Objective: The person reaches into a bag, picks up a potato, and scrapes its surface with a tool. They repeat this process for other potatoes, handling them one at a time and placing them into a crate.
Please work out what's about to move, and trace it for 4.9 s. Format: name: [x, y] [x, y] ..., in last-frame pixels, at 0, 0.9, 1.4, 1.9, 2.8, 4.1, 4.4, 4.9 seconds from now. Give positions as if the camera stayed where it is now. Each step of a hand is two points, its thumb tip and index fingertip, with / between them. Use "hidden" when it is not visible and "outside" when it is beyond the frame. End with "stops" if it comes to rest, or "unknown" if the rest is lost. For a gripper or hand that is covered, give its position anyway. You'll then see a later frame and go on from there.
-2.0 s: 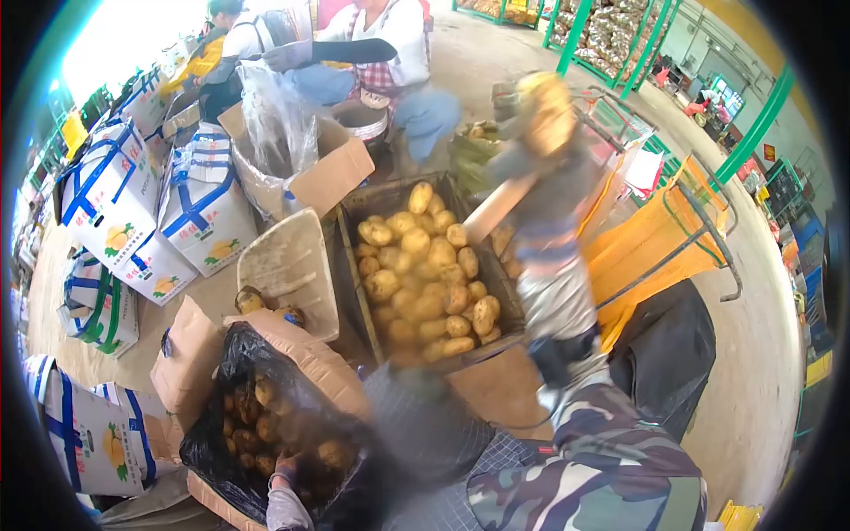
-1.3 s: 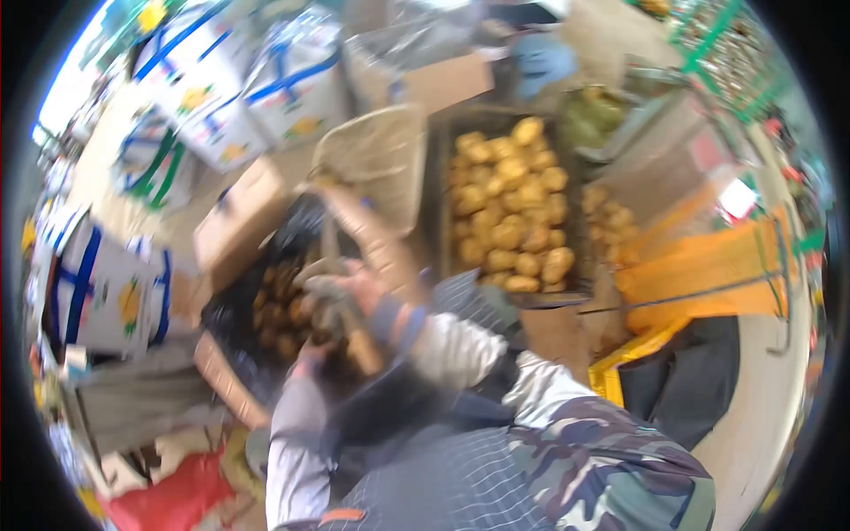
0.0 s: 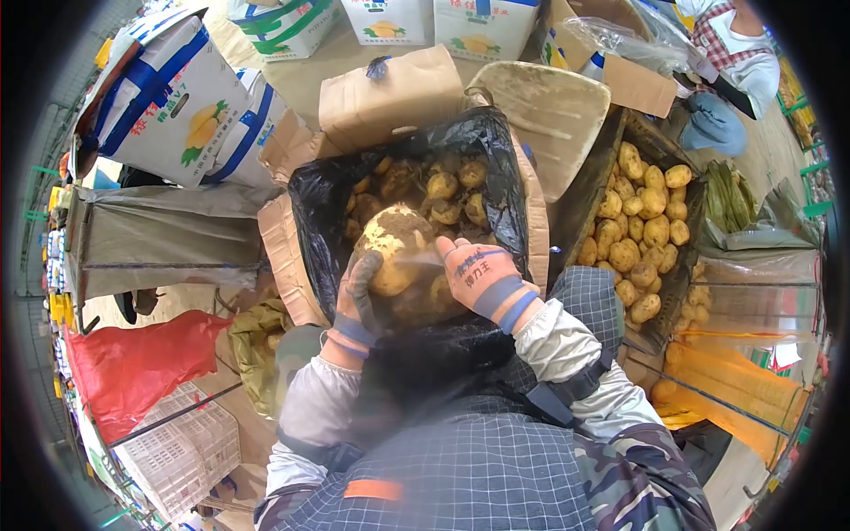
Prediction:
wooden-handled knife: [436, 259] [450, 228] [461, 226] [464, 269] [456, 219] hidden hidden [431, 253]
large oval potato: [396, 248] [414, 260] [405, 255] [414, 254] [414, 247] [398, 250] [399, 247] [385, 244]
left hand: [371, 255]/[391, 238] [400, 273]/[399, 253] [368, 265]/[401, 241] [378, 245]/[387, 227] [387, 257]/[399, 233] [367, 251]/[398, 226] [363, 246]/[398, 215] [348, 240]/[379, 217]
right hand: [452, 265]/[451, 253] [461, 242]/[461, 235] [451, 229]/[457, 223] [430, 245]/[435, 228] [465, 236]/[466, 224] [423, 253]/[435, 211] [453, 249]/[445, 229] [441, 251]/[440, 245]

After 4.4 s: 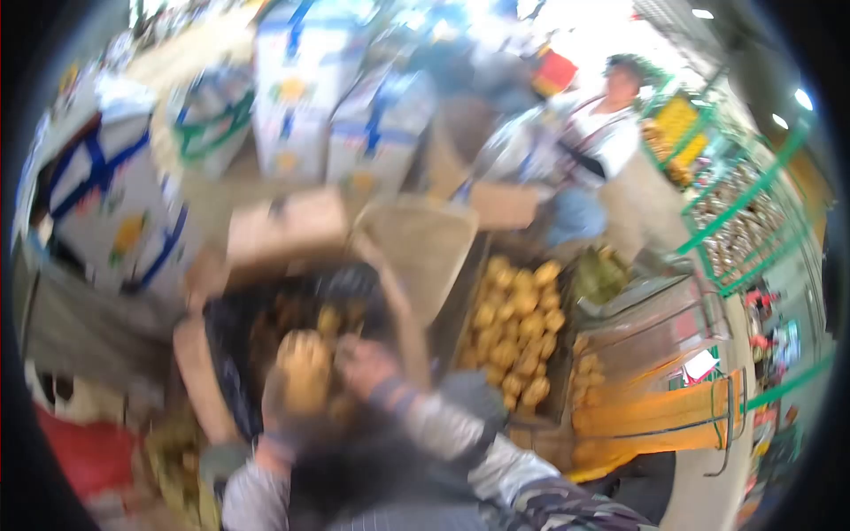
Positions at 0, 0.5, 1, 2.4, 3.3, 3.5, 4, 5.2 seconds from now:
wooden-handled knife: hidden [328, 376] [332, 369] [351, 391] [384, 394] [384, 402] [377, 413] [387, 338]
large oval potato: [303, 370] [291, 369] [292, 369] [310, 376] [156, 434] [137, 458] hidden hidden
left hand: [276, 369]/[300, 345] [262, 365]/[284, 346] [277, 373]/[284, 351] [308, 371]/[294, 348] [129, 443]/[136, 404] [121, 463]/[121, 446] [228, 456]/[217, 455] [299, 356]/[305, 334]
right hand: [345, 372]/[337, 356] [336, 374]/[334, 370] [343, 368]/[340, 357] [316, 398]/[315, 351] [362, 372]/[354, 368] [361, 383]/[353, 371] [355, 384]/[345, 372] [376, 333]/[364, 327]

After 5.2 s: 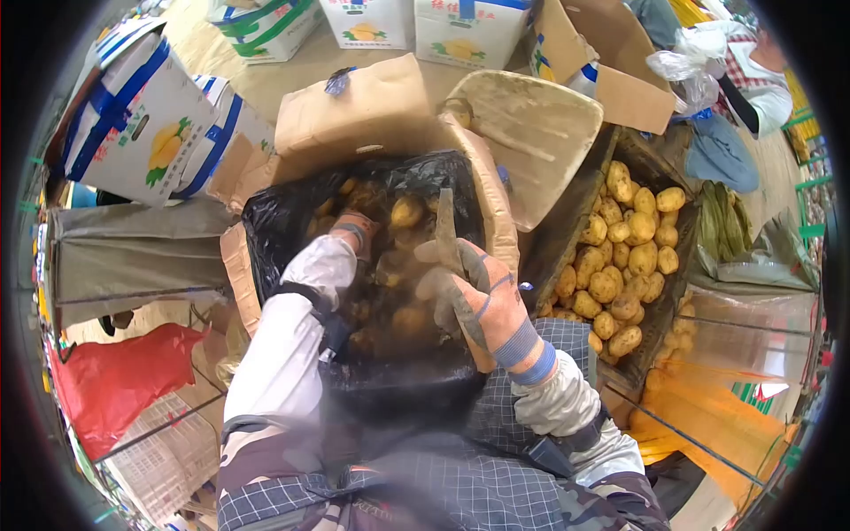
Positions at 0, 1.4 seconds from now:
wooden-handled knife: [456, 279] [440, 330]
left hand: [365, 253]/[377, 226] [307, 312]/[330, 260]
right hand: [438, 273]/[426, 254] [402, 328]/[399, 252]

